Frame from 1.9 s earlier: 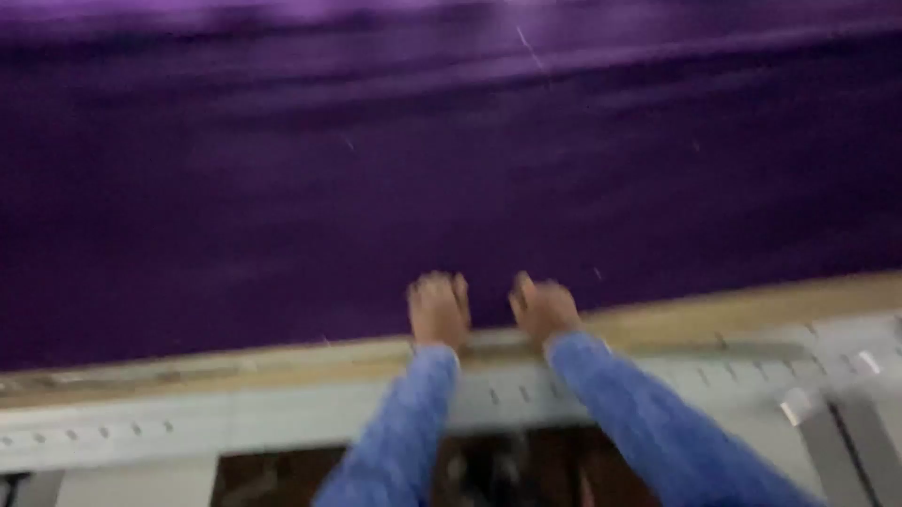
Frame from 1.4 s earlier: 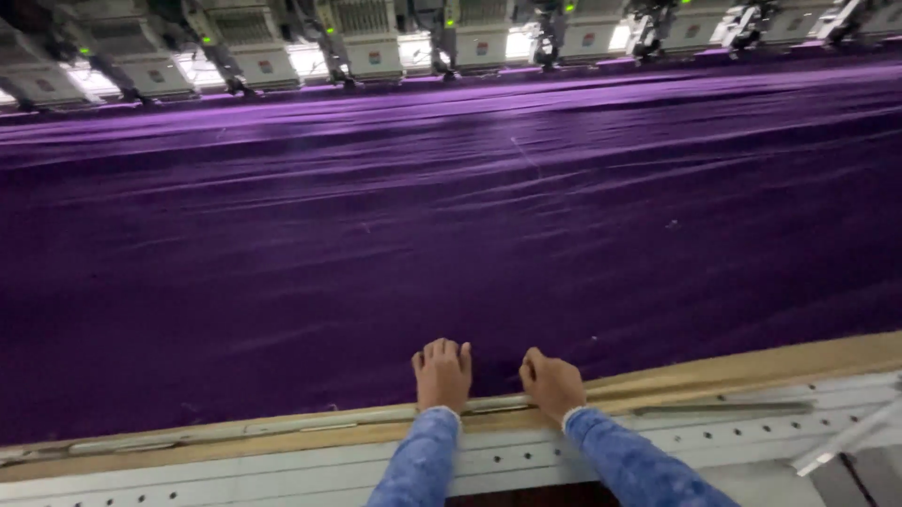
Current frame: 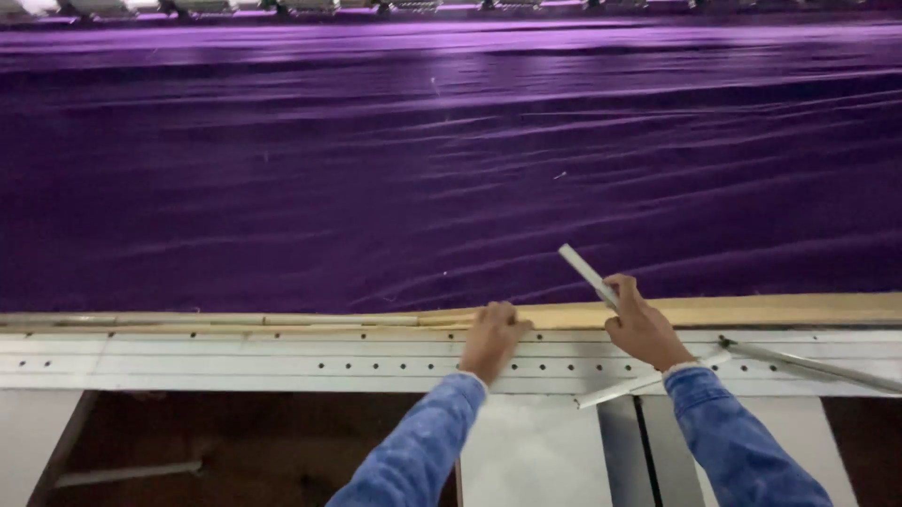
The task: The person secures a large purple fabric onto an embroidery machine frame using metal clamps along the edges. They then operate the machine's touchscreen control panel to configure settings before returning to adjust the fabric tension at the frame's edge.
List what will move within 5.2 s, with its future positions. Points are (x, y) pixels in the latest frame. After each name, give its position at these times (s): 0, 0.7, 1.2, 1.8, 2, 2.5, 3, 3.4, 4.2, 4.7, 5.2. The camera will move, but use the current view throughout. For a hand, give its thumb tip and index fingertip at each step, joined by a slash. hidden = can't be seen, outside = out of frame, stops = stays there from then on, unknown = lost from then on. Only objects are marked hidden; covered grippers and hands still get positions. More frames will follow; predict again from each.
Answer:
pale grey metal clamp: (599, 286) (545, 314) (520, 318) (498, 315) (498, 315) (495, 325) (513, 322) stops
white metal clamp: (645, 380) (645, 380) (645, 380) (645, 380) (645, 380) (645, 380) (645, 380) (637, 382) (701, 311) (653, 320) (658, 326)
left hand: (518, 339)/(518, 331) (513, 354)/(518, 340) (506, 353)/(503, 338) (462, 273)/(451, 262) (466, 274)/(454, 263) (462, 284)/(451, 273) (460, 279)/(452, 267) (560, 309)/(554, 292) (661, 345)/(666, 343) (664, 351)/(659, 341) (637, 262)/(615, 264)
right hand: (616, 321)/(606, 284) (537, 323)/(519, 315) (514, 338)/(502, 327) (492, 341)/(478, 319) (488, 307)/(486, 310) (550, 243)/(529, 289) (598, 343)/(600, 344) (663, 386)/(652, 383) (717, 315)/(706, 306) (676, 337)/(658, 325) (669, 337)/(654, 322)

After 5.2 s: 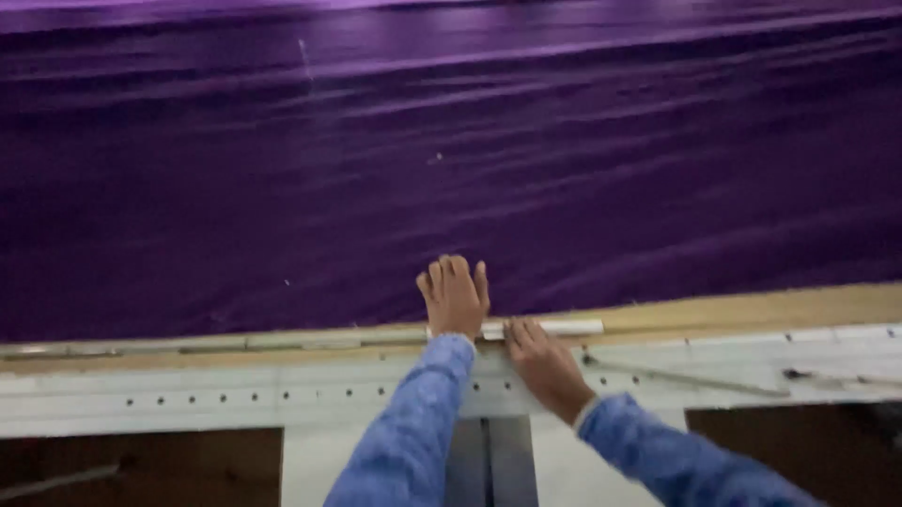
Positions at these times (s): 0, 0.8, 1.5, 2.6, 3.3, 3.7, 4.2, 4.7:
greenish grey metal clamp: (686, 379) (686, 379) (686, 379) (686, 379) (686, 379) (686, 379) (672, 395) (755, 316)
left hand: (480, 266)/(460, 267) (481, 264)/(459, 273) (475, 266)/(458, 271) (472, 259)/(457, 257) (473, 276)/(453, 266) (470, 281)/(454, 271) (647, 332)/(643, 323) (659, 337)/(654, 332)
right hand: (520, 346)/(507, 328) (580, 225)/(547, 280) (533, 259)/(547, 290) (509, 269)/(532, 292) (525, 272)/(536, 294) (652, 380)/(661, 356) (715, 425)/(689, 405) (813, 339)/(794, 322)

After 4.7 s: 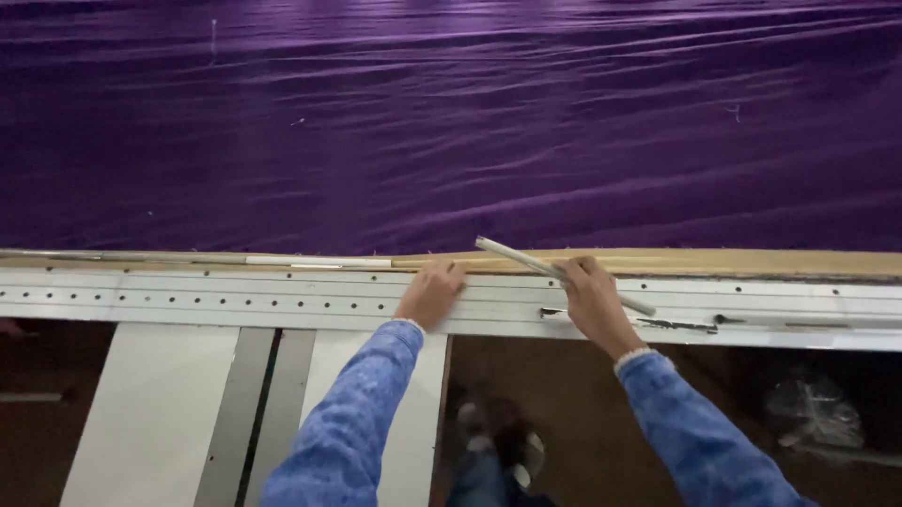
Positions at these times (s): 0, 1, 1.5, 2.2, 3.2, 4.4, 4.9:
greenish grey metal clamp: (564, 276) (509, 255) (499, 255) (480, 261) (485, 268) (465, 267) (465, 267)
chipped white metal clamp: (634, 320) (634, 320) (634, 320) (634, 320) (634, 320) (713, 287) (638, 275)
left hand: (459, 282)/(457, 278) (479, 282)/(476, 282) (481, 283)/(479, 277) (433, 205)/(422, 202) (433, 208)/(419, 212) (590, 281)/(593, 280) (606, 297)/(606, 292)
right hand: (564, 282)/(555, 269) (521, 269)/(503, 263) (509, 271)/(495, 267) (485, 285)/(465, 266) (507, 222)/(517, 246) (769, 291)/(755, 278) (674, 270)/(656, 270)

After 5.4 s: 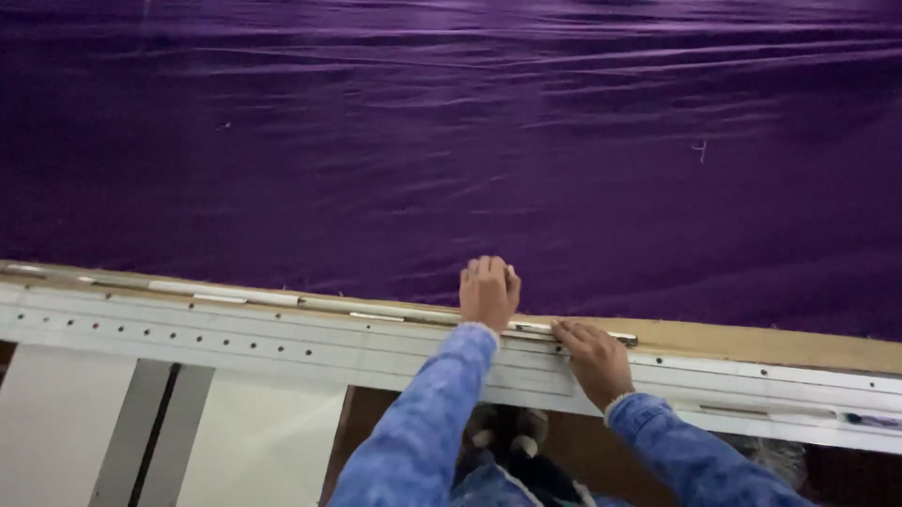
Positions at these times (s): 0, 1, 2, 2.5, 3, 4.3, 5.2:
left hand: (509, 270)/(504, 278) (510, 264)/(498, 270) (514, 339)/(511, 324) (504, 324)/(508, 317) (511, 321)/(507, 317) (510, 352)/(512, 349) (509, 273)/(492, 259)
right hand: (575, 347)/(556, 330) (572, 292)/(586, 318) (660, 373)/(658, 373) (553, 340)/(537, 324) (556, 332)/(541, 323) (565, 356)/(548, 340) (548, 269)/(564, 308)

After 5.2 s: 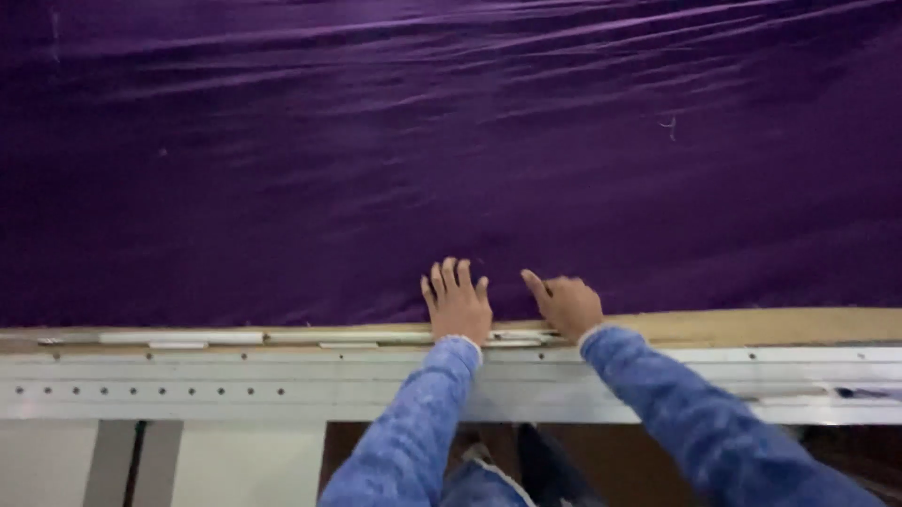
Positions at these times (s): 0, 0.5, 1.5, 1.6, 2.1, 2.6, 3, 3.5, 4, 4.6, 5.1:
dull silver metal clamp: (740, 400) (740, 400) (790, 385) (818, 379) (778, 333) (730, 330) (722, 333) (707, 336) (686, 331) (687, 318) (699, 326)
left hand: (484, 278)/(465, 265) (480, 279)/(465, 267) (662, 343)/(649, 334) (664, 349)/(654, 338) (663, 351)/(656, 330) (686, 356)/(688, 355) (701, 362)/(696, 358) (668, 273)/(645, 281) (662, 269)/(641, 280) (669, 276)/(639, 272) (663, 295)/(651, 293)
right hand: (524, 271)/(546, 308) (536, 278)/(549, 306) (815, 394)/(796, 380) (839, 385)/(817, 368) (797, 350)/(779, 329) (746, 349)/(730, 338) (738, 354)/(721, 344) (737, 352)/(751, 354) (705, 271)/(709, 307) (763, 246)/(743, 272) (783, 252)/(750, 293)

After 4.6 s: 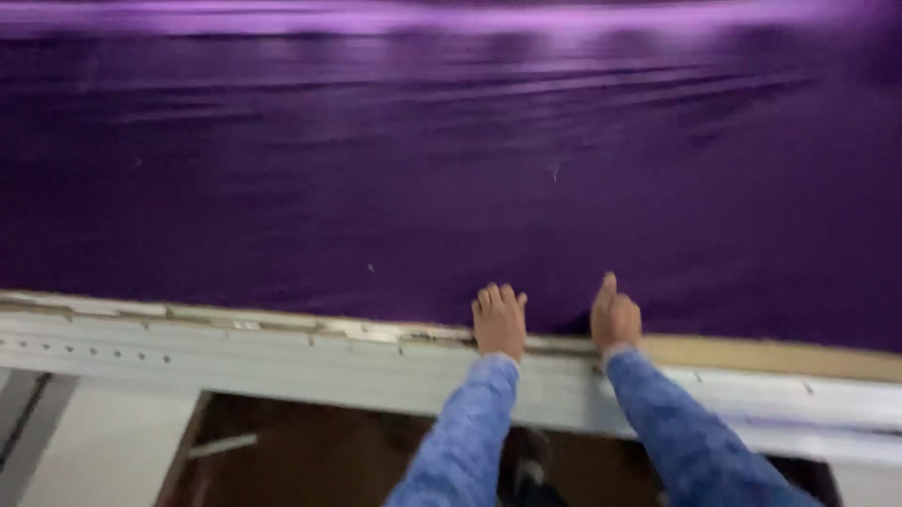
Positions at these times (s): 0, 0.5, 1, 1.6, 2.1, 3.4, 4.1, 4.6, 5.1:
bluish metal clamp: (796, 427) (796, 427) (796, 446) outside (849, 367) (813, 384) (795, 380) (782, 361) (774, 366)
left hand: (524, 297)/(504, 292) (520, 315)/(512, 313) (688, 378)/(683, 375) (706, 370)/(693, 366) (738, 383)/(715, 365) (736, 403)/(746, 393) (727, 382)/(727, 379) (719, 303)/(691, 299) (724, 308)/(700, 313)
right hand: (609, 278)/(606, 305) (627, 285)/(605, 324) (806, 460)/(790, 429) (892, 461)/(876, 441) (832, 387)/(816, 359) (784, 390)/(767, 374) (764, 398)/(749, 383) (750, 357)/(751, 359) (757, 320)/(771, 347)

